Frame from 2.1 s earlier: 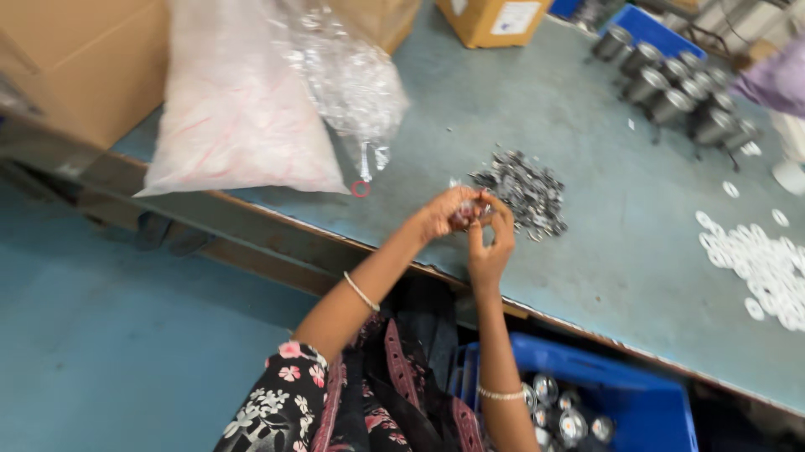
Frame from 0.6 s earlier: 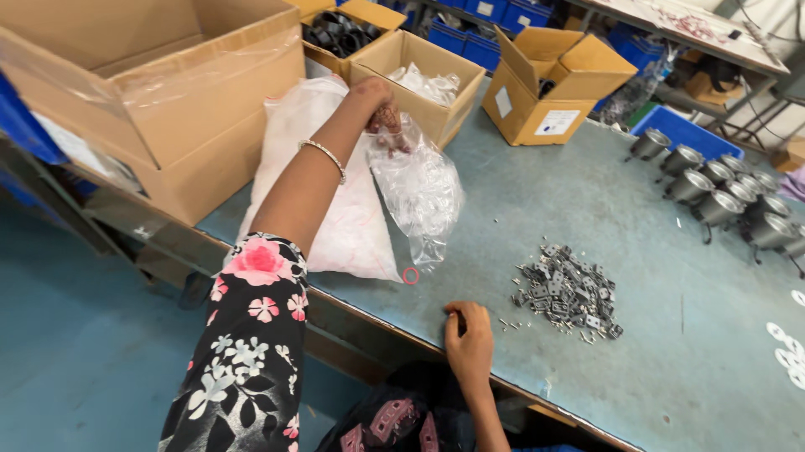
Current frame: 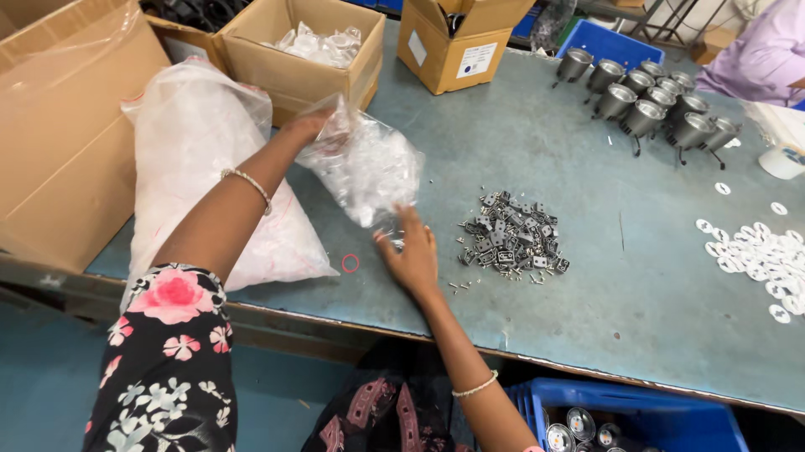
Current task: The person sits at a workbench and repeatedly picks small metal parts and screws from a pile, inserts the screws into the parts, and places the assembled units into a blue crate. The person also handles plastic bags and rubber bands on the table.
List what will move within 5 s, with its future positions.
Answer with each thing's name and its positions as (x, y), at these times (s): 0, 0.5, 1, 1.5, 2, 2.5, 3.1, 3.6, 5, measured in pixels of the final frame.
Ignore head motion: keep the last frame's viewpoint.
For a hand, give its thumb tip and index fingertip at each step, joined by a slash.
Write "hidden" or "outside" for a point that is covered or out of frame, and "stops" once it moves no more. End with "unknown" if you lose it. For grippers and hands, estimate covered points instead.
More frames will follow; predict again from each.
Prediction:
clear plastic bag of empty pouches: (369, 166) (379, 169) (373, 167) (377, 165) (376, 182) (394, 181) (369, 166) (350, 158) (315, 131)
left hand: (343, 143)/(337, 150) (373, 156)/(366, 169) (320, 103)/(315, 130) (374, 105)/(373, 109) (355, 195)/(381, 156) (331, 185)/(342, 182) (352, 147)/(329, 95) (314, 140)/(304, 123) (317, 117)/(282, 87)
right hand: (381, 235)/(403, 203) (371, 242)/(389, 211) (382, 246)/(394, 219) (388, 239)/(410, 211) (427, 226)/(419, 220) (442, 224)/(428, 223) (409, 234)/(417, 217) (414, 233)/(414, 221) (413, 232)/(408, 229)

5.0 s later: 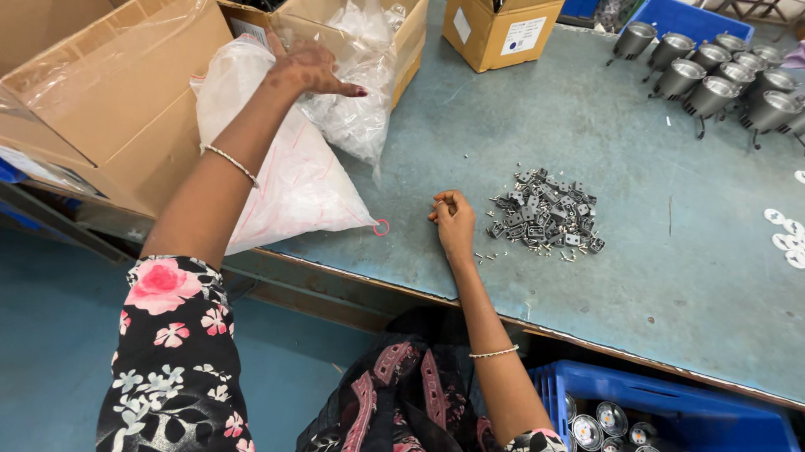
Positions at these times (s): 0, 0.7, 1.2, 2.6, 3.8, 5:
clear plastic bag of empty pouches: (352, 100) (317, 79) (307, 85) (352, 152) stops
left hand: (353, 88)/(325, 61) (353, 123)/(326, 81) (378, 120)/(355, 73) (544, 202)/(548, 173) (532, 186)/(541, 170) (527, 259)/(535, 231)
right hand: (441, 201)/(436, 198) (439, 201)/(433, 198) (434, 203)/(432, 200) (545, 190)/(554, 168) (566, 200)/(563, 185) (597, 287)/(604, 272)

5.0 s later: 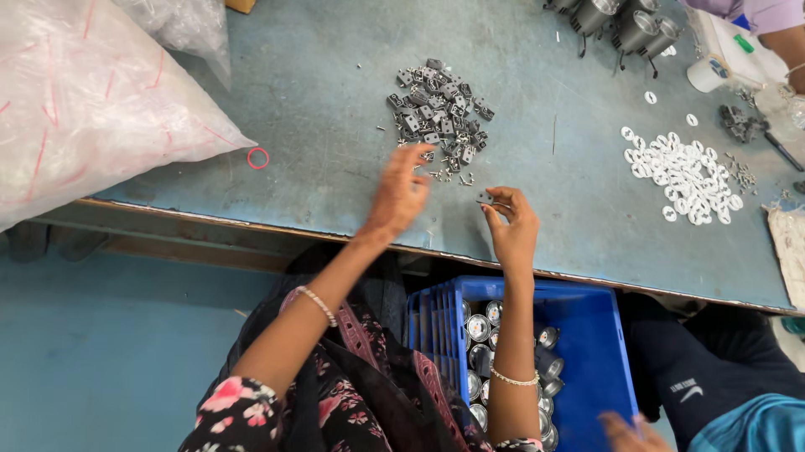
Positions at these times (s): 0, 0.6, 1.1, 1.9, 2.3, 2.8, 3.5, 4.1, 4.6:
small grey clip part: (485, 198) (522, 197) (550, 196) stops
bunch of grey clip parts: hidden hidden hidden hidden hidden (468, 155) (458, 139) (449, 125) (467, 136)
left hand: (421, 180)/(430, 149) (375, 173)/(376, 158) (429, 172)/(427, 149) (419, 166)/(429, 153) (417, 160)/(431, 156) (416, 125)/(419, 113) (408, 112)/(412, 106) (418, 103)/(410, 92) (413, 120)/(406, 110)
right hand: (483, 206)/(491, 190) (500, 203)/(501, 190) (462, 178)/(476, 177) (449, 172)/(449, 163) (490, 154)/(490, 143) (458, 158)/(469, 142) (442, 124)/(437, 109) (441, 128)/(451, 109) (461, 141)/(458, 131)

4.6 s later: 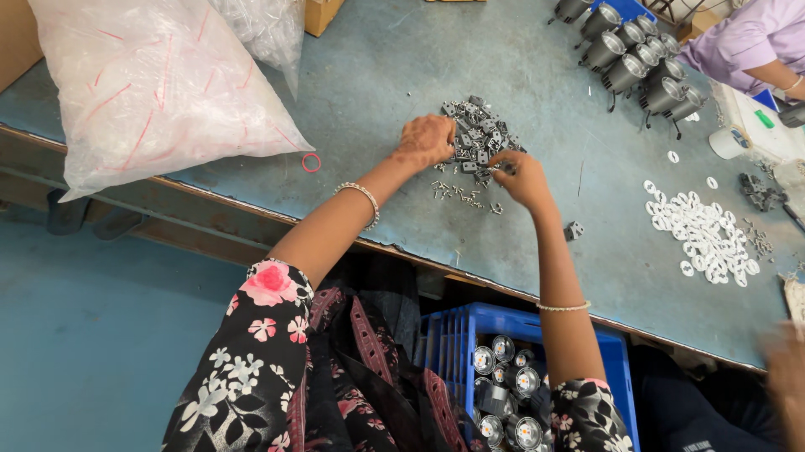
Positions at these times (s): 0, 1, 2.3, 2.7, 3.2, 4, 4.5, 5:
bunch of grey clip parts: (506, 168) (507, 172) (588, 206) (591, 216) stops
bunch of grey clip parts: hidden hidden hidden hidden hidden hidden (450, 143) (426, 134)
left hand: (454, 150)/(448, 141) (455, 123)/(453, 139) (436, 131)/(429, 108) (436, 137)/(429, 118) (432, 138)/(429, 122) (470, 177)/(466, 161) (458, 149)/(454, 140) (417, 117)/(421, 127)
right hand: (496, 174)/(493, 165) (513, 151)/(504, 162) (570, 205)/(578, 198) (514, 179)/(529, 162) (499, 160)/(505, 154) (515, 179)/(525, 174) (525, 159)/(526, 153) (494, 184)/(505, 170)

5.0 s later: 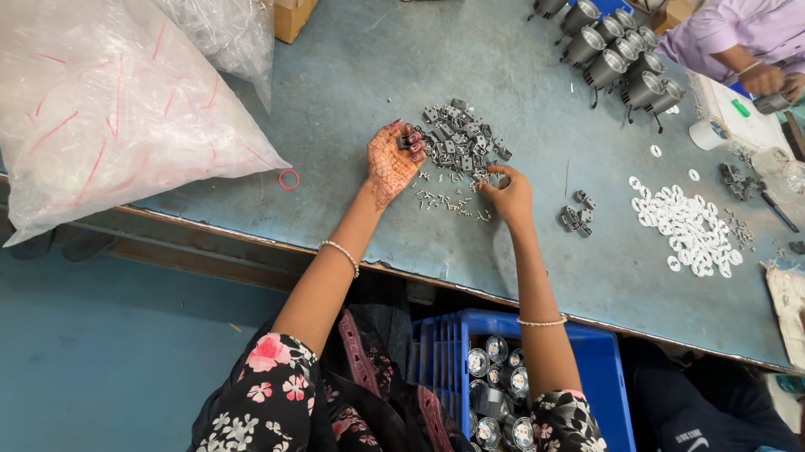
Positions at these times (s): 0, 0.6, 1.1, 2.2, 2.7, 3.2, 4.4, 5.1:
bunch of grey clip parts: (498, 181) (490, 165) hidden (502, 177) (487, 157) (463, 150) (513, 176) (511, 163)
left hand: (398, 123)/(403, 134) (411, 132)/(411, 133) (426, 135)/(437, 135) (424, 144)/(417, 126) (435, 151)/(422, 137) (435, 148)/(426, 144) (420, 131)/(417, 117) (401, 123)/(419, 121)
right hand: (481, 187)/(491, 172) (479, 175)/(491, 159) (466, 160)/(472, 140) (500, 153)/(499, 157) (487, 137)/(483, 144) (453, 157)/(453, 139) (507, 158)/(505, 159) (516, 159)/(518, 150)

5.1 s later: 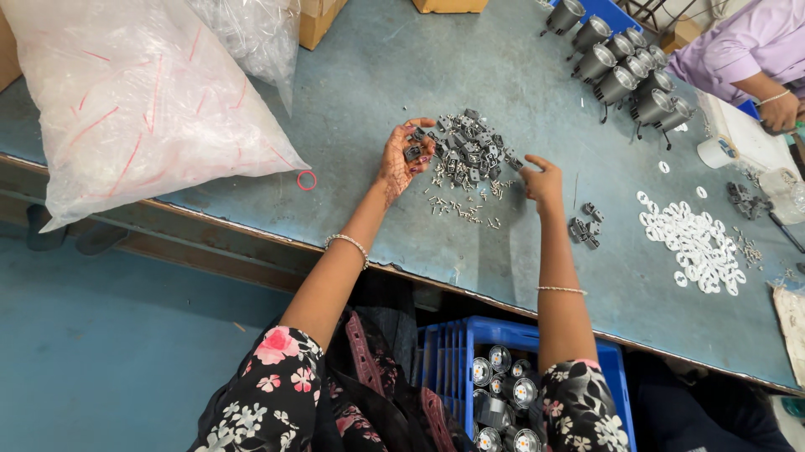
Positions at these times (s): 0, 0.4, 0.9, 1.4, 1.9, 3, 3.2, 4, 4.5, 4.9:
bunch of grey clip parts: (414, 147) (412, 145) (422, 148) (424, 149) (434, 155) hidden hidden (434, 155) (441, 162) (440, 161)
bunch of grey clip parts: (519, 172) (518, 165) (514, 154) (490, 151) (475, 158) (470, 161) (472, 162) (472, 173) stops
left hand: (413, 128)/(430, 127) (410, 124)/(422, 133) (423, 129)/(429, 135) (432, 136)/(441, 136) (449, 154)/(449, 148) (442, 155)/(444, 157) (444, 155)/(446, 157) (459, 165)/(458, 143) (456, 169)/(462, 155) (455, 169)/(461, 152)
right hand: (523, 168)/(525, 159) (509, 168)/(518, 157) (499, 156)/(505, 145) (486, 153)/(485, 140) (457, 164)/(457, 146) (449, 164)/(447, 151) (454, 163)/(450, 151) (463, 157)/(458, 146) (468, 160)/(466, 161) (469, 158)/(466, 159)

